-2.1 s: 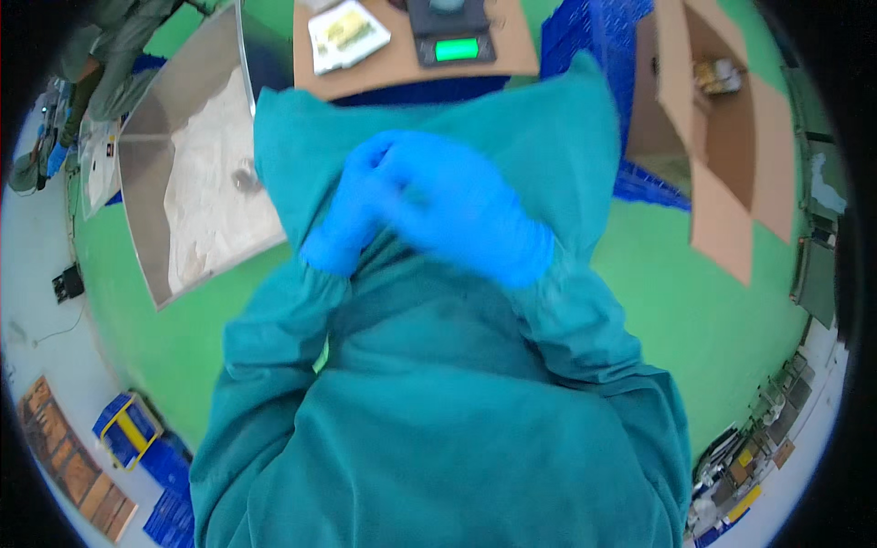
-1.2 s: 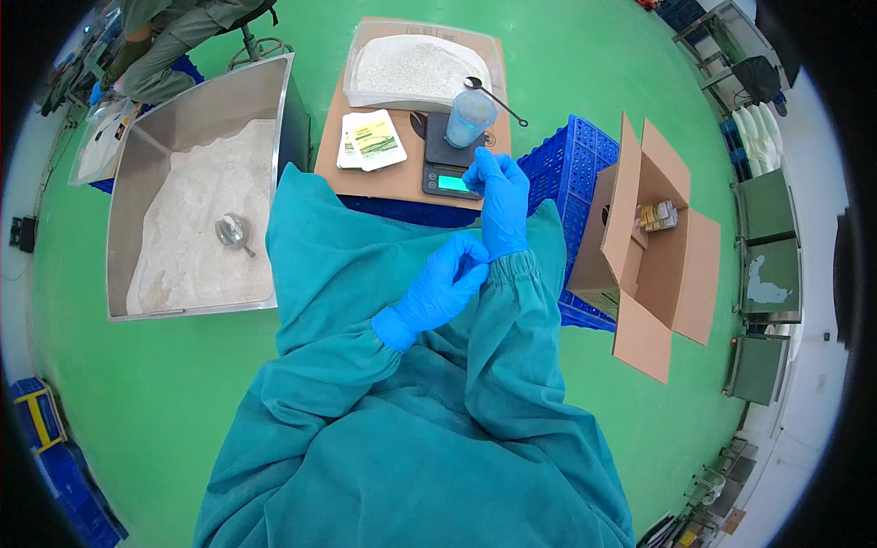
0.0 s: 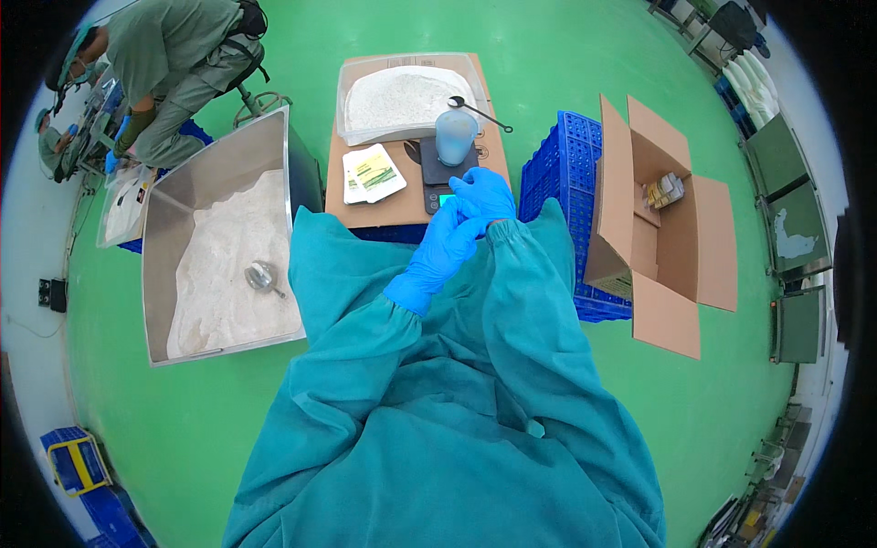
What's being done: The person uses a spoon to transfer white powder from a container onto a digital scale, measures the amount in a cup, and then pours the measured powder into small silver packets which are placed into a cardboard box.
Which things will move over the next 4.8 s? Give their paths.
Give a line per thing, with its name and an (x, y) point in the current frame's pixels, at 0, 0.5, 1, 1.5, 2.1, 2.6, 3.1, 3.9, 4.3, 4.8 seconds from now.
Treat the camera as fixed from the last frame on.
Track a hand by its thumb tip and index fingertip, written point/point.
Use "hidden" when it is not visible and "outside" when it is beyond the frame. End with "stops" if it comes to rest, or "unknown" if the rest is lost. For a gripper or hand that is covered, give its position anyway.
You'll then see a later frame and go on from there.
left hand: (483, 220)/(480, 221) (475, 214)/(474, 218) (499, 246)/(490, 236) (450, 469)/(473, 458) (468, 459)/(482, 455) (467, 448)/(478, 446) (510, 442)/(509, 438) (481, 433)/(476, 434) (480, 432)/(477, 442) (472, 441)/(472, 449)
right hand: (454, 182)/(467, 186) (452, 169)/(463, 175) (444, 172)/(458, 176) (371, 387)/(383, 369) (357, 499)/(374, 482) unknown

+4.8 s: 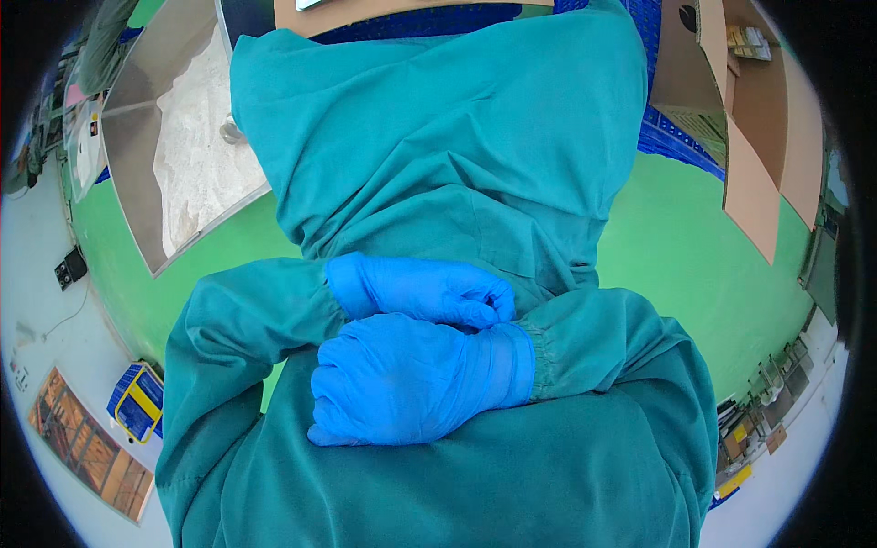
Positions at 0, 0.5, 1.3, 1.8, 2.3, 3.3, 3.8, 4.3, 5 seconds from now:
left hand: (495, 330)/(495, 335) (519, 313)/(522, 319) (527, 349)/(549, 341) (368, 17)/(374, 9) (537, 44)/(517, 27) (568, 92)/(547, 74) (575, 95)/(561, 64) outside outside
right hand: (336, 426)/(344, 411) (346, 414)/(352, 408) (326, 436)/(344, 407) (340, 71)/(375, 83) outside outside outside outside unknown

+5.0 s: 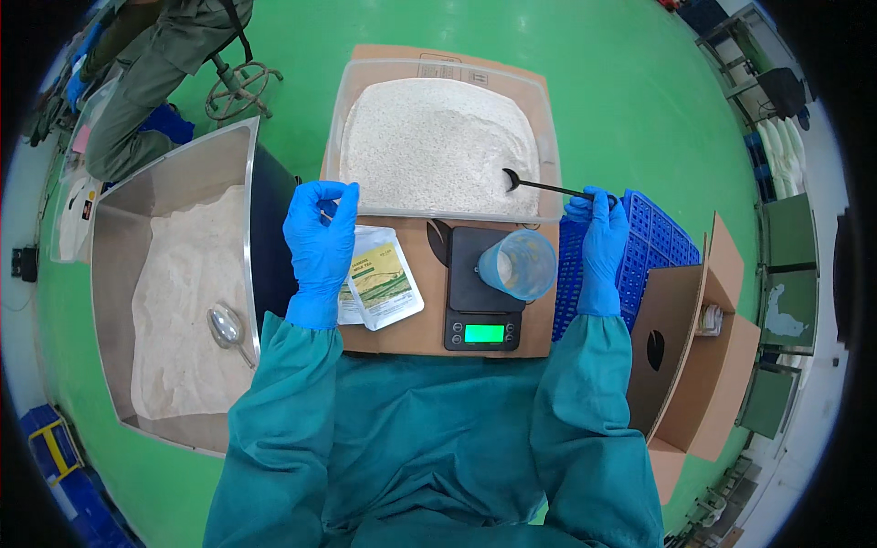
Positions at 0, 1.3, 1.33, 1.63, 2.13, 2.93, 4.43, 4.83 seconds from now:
black long-handled spoon: (551, 188) (565, 180) (569, 179) (603, 202) (565, 317) (591, 187) (586, 296) (589, 290)
left hand: (351, 190)/(342, 191) (331, 182)/(331, 216) (332, 181)/(331, 216) (337, 177)/(332, 212) (319, 178)/(326, 210) (312, 174)/(323, 203) (320, 173)/(333, 201) (310, 175)/(331, 202)
right hand: (596, 193)/(587, 189) (615, 213)/(600, 204) (619, 215)/(604, 206) (653, 254)/(639, 240) (605, 356)/(607, 340) (643, 211)/(630, 201) (645, 333)/(633, 313) (647, 328)/(635, 310)

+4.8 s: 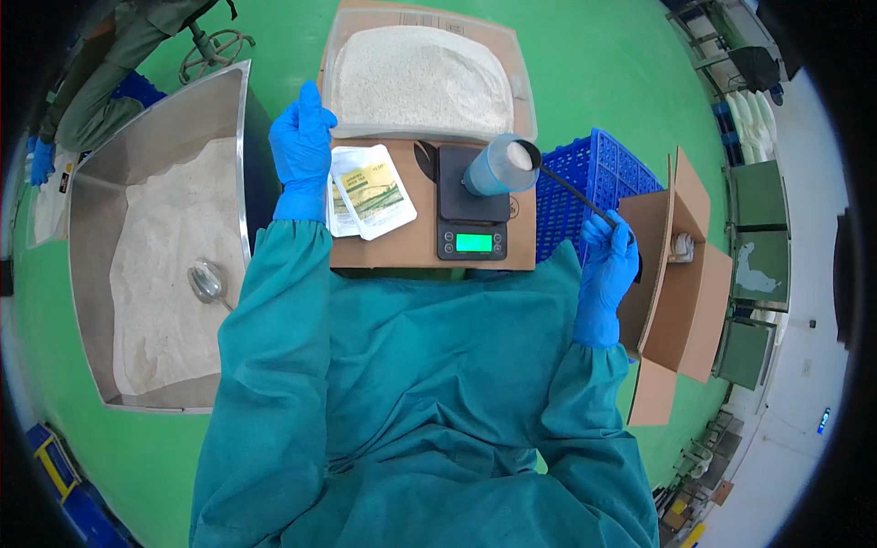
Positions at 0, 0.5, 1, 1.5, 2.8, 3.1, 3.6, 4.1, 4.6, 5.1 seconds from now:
black long-handled spoon: (569, 188) (572, 184) (573, 184) (571, 189) (574, 184) (580, 119) (589, 140) (544, 183) (546, 183) (566, 179)
right hand: (625, 225)/(611, 212) (629, 227)/(613, 214) (632, 229)/(616, 215) (628, 228)/(613, 215) (630, 228)/(613, 215) (632, 168)/(617, 154) (641, 176)/(632, 164) (587, 198)/(579, 188) (603, 196)/(589, 190) (634, 212)/(617, 204)

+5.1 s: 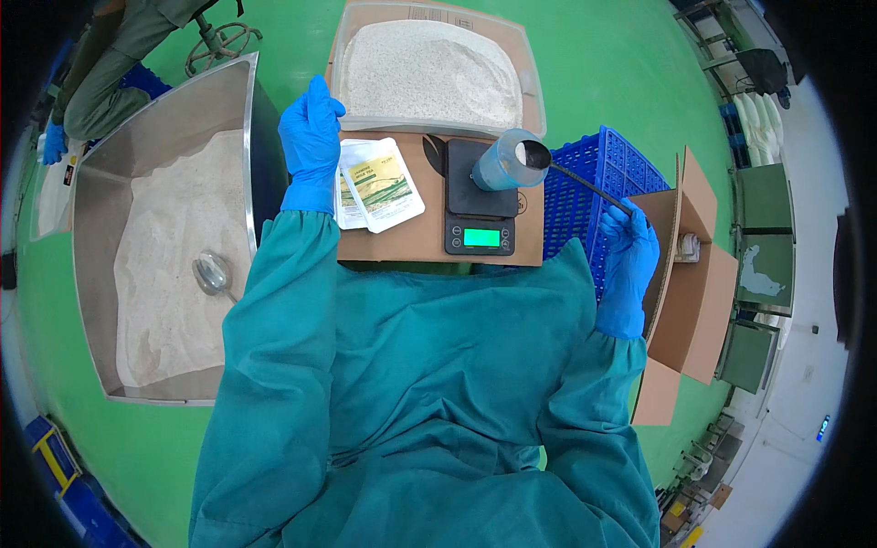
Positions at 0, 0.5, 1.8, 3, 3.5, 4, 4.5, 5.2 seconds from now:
black long-handled spoon: (574, 175) (583, 177) (579, 176) (576, 175) (576, 175) (578, 175) (594, 143) (528, 101)
right hand: (641, 210)/(625, 202) (646, 214)/(629, 202) (646, 216)/(631, 204) (645, 215)/(632, 203) (646, 214)/(632, 203) (647, 217)/(633, 203) (652, 188)/(637, 175) (559, 122)/(556, 140)

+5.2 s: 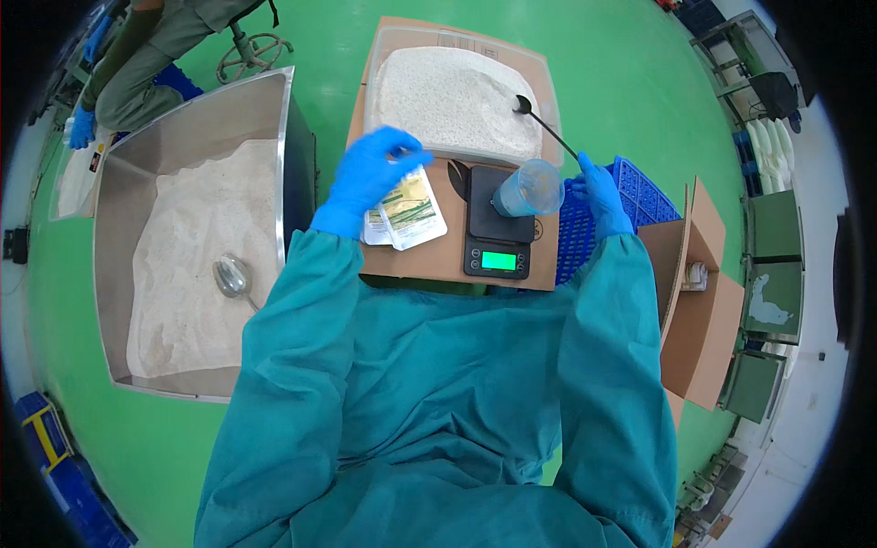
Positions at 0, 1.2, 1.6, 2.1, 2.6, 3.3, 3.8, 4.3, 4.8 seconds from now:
small packet with yellow-green label: (412, 210) (452, 246) (460, 310) (443, 377) (449, 376) (467, 371) (470, 370) (480, 357) (458, 225)
left hand: (421, 149)/(407, 149) (468, 303)/(462, 288) (498, 368)/(498, 353) (483, 415)/(518, 360) (488, 402)/(487, 337) (477, 384)/(489, 345) (463, 395)/(468, 342) (482, 374)/(492, 328) (481, 254)/(461, 190)
right hand: (579, 153)/(576, 170) (488, 296)/(486, 288) (507, 325)/(494, 321) (493, 391)/(478, 380) (499, 395)/(507, 387) (503, 396)/(479, 379) (498, 390)/(476, 366) (488, 391)/(474, 366) (515, 216)/(561, 182)

